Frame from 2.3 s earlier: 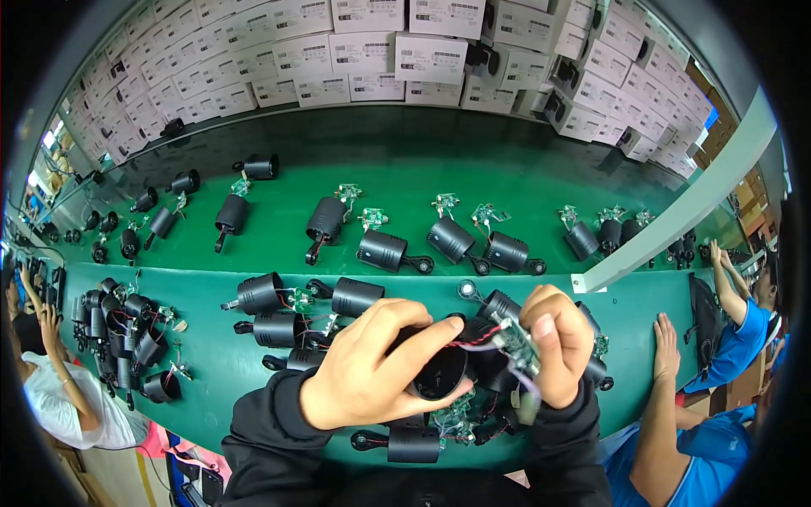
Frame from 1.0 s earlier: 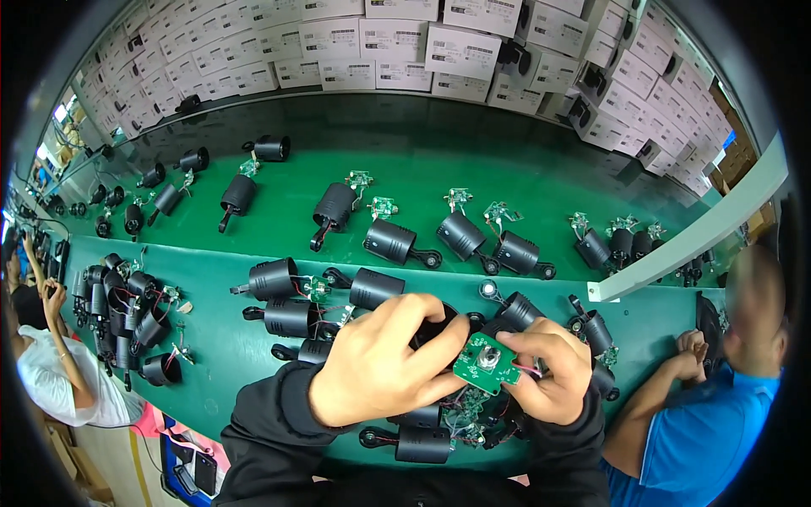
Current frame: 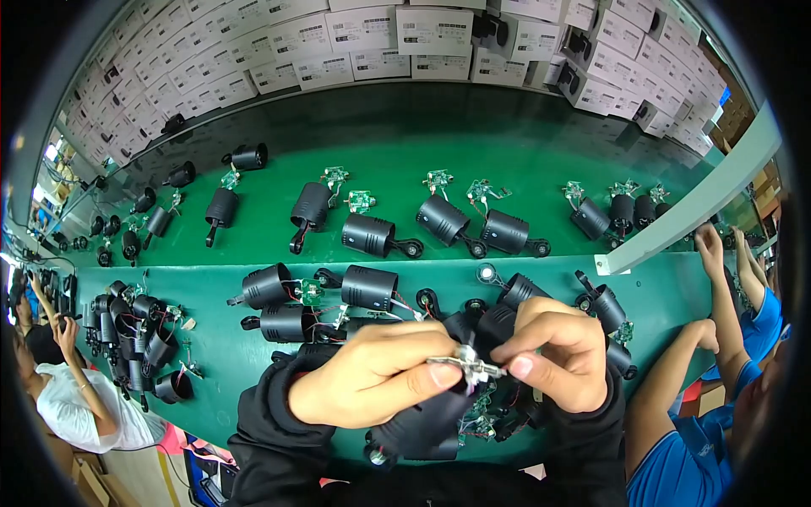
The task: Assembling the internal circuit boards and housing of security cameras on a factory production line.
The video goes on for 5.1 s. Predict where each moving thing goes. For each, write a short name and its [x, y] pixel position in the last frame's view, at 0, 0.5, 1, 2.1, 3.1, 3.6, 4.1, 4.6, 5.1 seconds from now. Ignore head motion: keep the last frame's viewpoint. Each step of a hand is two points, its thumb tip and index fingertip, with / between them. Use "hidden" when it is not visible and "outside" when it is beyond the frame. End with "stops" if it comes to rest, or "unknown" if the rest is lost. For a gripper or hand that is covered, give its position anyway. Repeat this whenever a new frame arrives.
black camera housing with wired circuit board: [424, 416] [426, 425] [461, 379] [453, 382] [470, 365] [451, 347] [457, 344] [463, 354] [469, 352]
left hand: [449, 373]/[456, 357] [476, 389]/[476, 395] [473, 423]/[498, 348] [463, 398]/[484, 321] [483, 360]/[488, 342] [469, 343]/[480, 333] [476, 338]/[500, 325] [458, 336]/[486, 313] [463, 337]/[491, 312]
right hand: [501, 366]/[491, 341] [510, 397]/[489, 370] [527, 381]/[526, 355] [549, 394]/[550, 357] [506, 409]/[517, 371] [485, 387]/[499, 366] [472, 362]/[490, 350] [478, 359]/[492, 347] [487, 358]/[498, 349]

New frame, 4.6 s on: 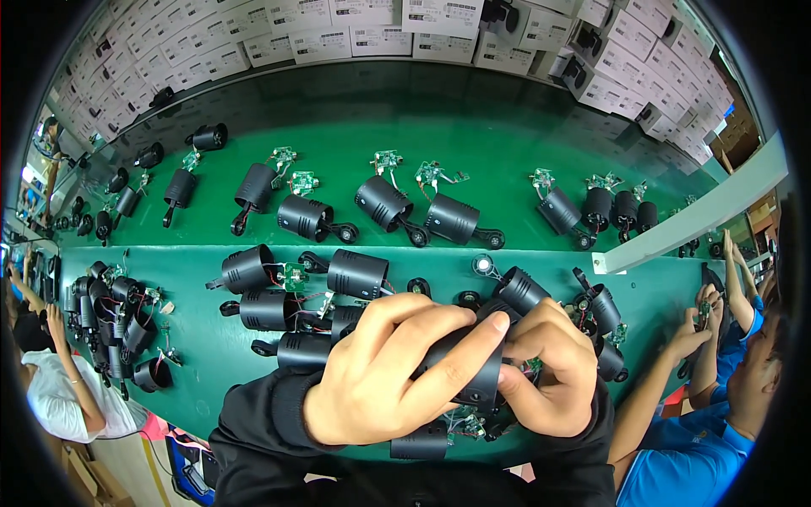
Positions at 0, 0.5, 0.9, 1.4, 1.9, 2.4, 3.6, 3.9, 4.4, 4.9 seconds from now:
black camera housing with wired circuit board: [461, 365] [468, 362] [484, 385] [475, 381] [486, 389] [503, 387] [496, 377] [506, 381] [518, 388] [520, 372]
left hand: [455, 343]/[494, 319] [461, 344]/[498, 318] [466, 362]/[493, 335] [490, 407]/[483, 327] [508, 403]/[516, 352] [522, 400]/[514, 348] [505, 374]/[520, 358] [508, 376]/[525, 365] [517, 395]/[524, 364] [513, 406]/[532, 378]
right hand: [477, 370]/[496, 358] [488, 370]/[503, 360] [490, 394]/[500, 371] [510, 427]/[523, 404] [519, 398]/[515, 393] [532, 413]/[556, 388] [505, 394]/[517, 398] [512, 397]/[521, 395] [510, 420]/[522, 404] [528, 446]/[532, 415]

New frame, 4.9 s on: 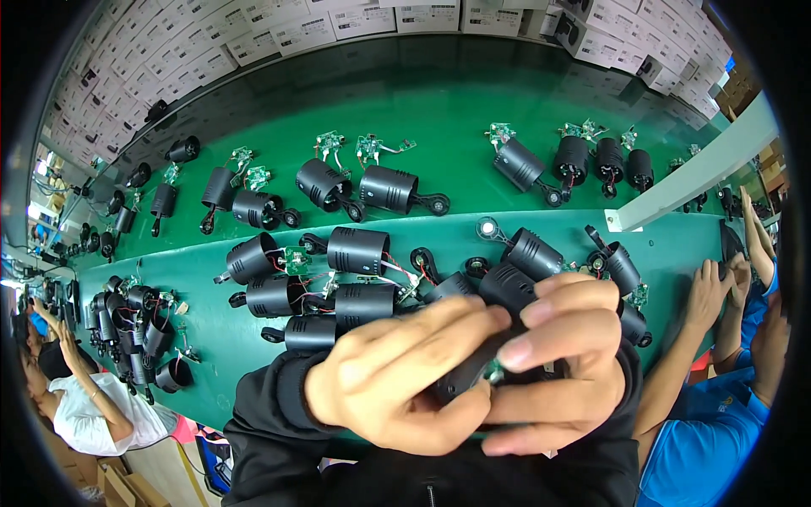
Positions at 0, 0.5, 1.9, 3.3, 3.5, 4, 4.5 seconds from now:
black camera housing with wired circuit board: [479, 368] [487, 360] [491, 366] [488, 337] [485, 330] [485, 327] [502, 336]
left hand: [477, 403]/[493, 375] [470, 379]/[485, 329] [469, 371]/[497, 334] [474, 351]/[468, 353] [480, 338]/[468, 348] [464, 352]/[480, 333] [460, 347]/[481, 357]
right hand: [482, 455]/[491, 418] [479, 417]/[501, 404] [491, 406]/[500, 396] [492, 358]/[496, 345] [485, 351]/[494, 335] [486, 349]/[508, 306] [482, 379]/[466, 278]

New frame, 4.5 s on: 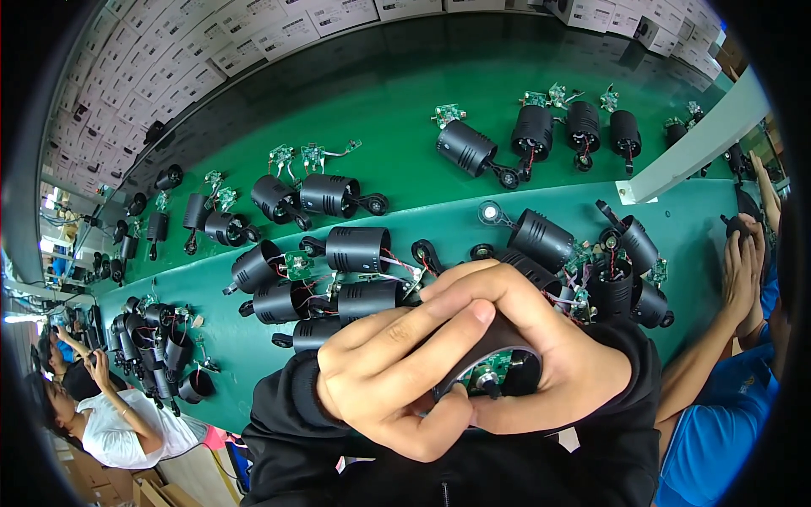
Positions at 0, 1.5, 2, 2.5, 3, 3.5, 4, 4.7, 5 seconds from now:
black camera housing with wired circuit board: [488, 361] [486, 336] [492, 332] [509, 321] [484, 321] [194, 159] [189, 168] [176, 188] [176, 188]
black camera housing with wired circuit board: [226, 229] [226, 229] [226, 229] [226, 229] [226, 229] [226, 229] [226, 229] [91, 313] [217, 387]
left hand: [445, 370]/[462, 387] [469, 368]/[484, 282] [477, 356]/[494, 294] [499, 331]/[509, 267] [462, 337]/[470, 276] [162, 169]/[155, 150] [178, 166]/[169, 158] [126, 276]/[120, 265] [111, 434]/[130, 395]
right hand: [469, 403]/[436, 303] [489, 350]/[469, 315] [496, 354]/[473, 324] [516, 329]/[493, 291] [483, 344]/[458, 309] [354, 396]/[318, 365] [321, 309]/[298, 297] outside [265, 488]/[244, 477]

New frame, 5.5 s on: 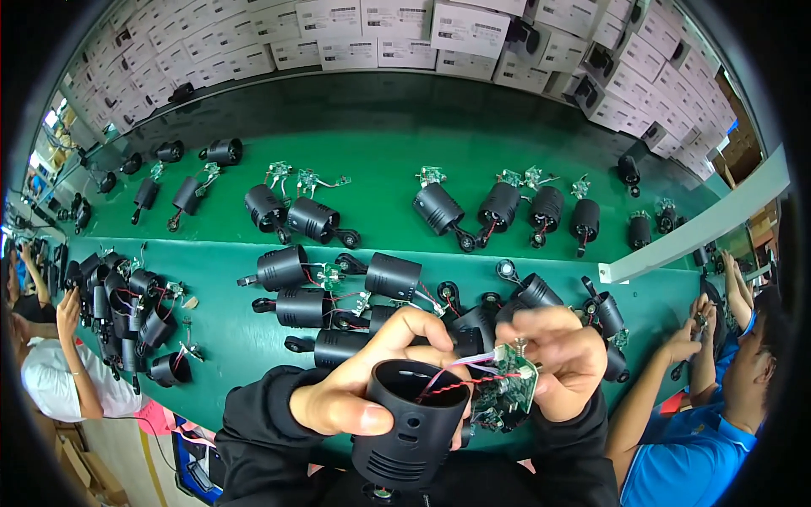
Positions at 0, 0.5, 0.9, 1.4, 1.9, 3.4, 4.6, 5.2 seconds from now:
black camera housing with wired circuit board: [408, 421] [451, 378] [442, 415] [441, 404] [435, 383] [436, 376] [442, 362] [447, 383]
left hand: [381, 421]/[460, 349] [482, 368]/[489, 311] [482, 401]/[508, 339] [468, 417]/[509, 337] [481, 373]/[490, 327] [463, 339]/[479, 311] [457, 352]/[473, 314] [479, 368]/[482, 315]
right hand: [537, 363]/[536, 349] [526, 308]/[536, 319] [499, 338]/[501, 333] [538, 349]/[542, 323] [521, 376]/[525, 341] [483, 367]/[492, 349] [469, 357]/[479, 352] [505, 373]/[532, 342]

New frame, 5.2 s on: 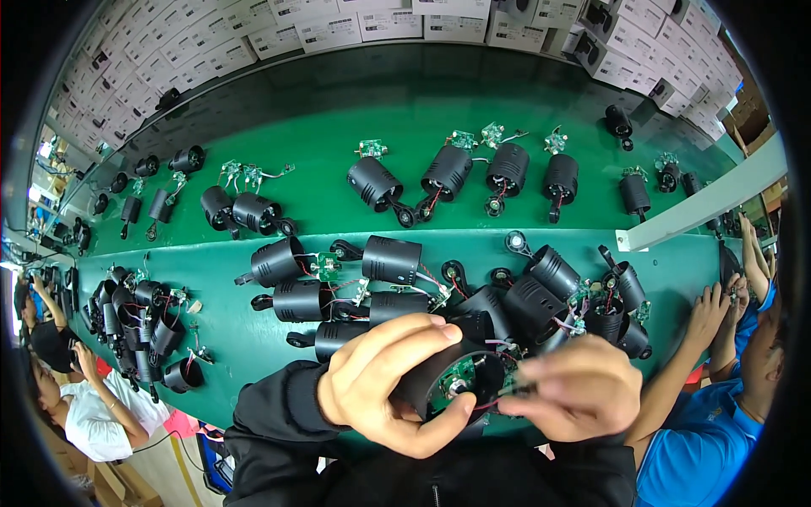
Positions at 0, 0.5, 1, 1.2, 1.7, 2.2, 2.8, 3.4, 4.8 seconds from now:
black camera housing with wired circuit board: [450, 380] [442, 382] [429, 373] [442, 384] [423, 388] [423, 402] [390, 449] [194, 150] [164, 105]
black camera housing with wired circuit board: [256, 213] [256, 213] [256, 213] [256, 213] [256, 213] [256, 213] [256, 213] [256, 213] [428, 454]
left hand: [458, 396]/[455, 340] [442, 383]/[444, 365] [435, 365]/[449, 362] [433, 387]/[452, 362] [407, 397]/[439, 345] [410, 399]/[439, 361] [419, 453]/[408, 392] [198, 159]/[207, 125] [364, 445]/[524, 343]
right hand: [490, 406]/[521, 375] [474, 409]/[485, 400] [445, 405]/[445, 403] [449, 403]/[453, 395] [447, 441]/[439, 421] [432, 449]/[423, 419] outside/[429, 480] [456, 466]/[466, 437] [585, 324]/[586, 267]

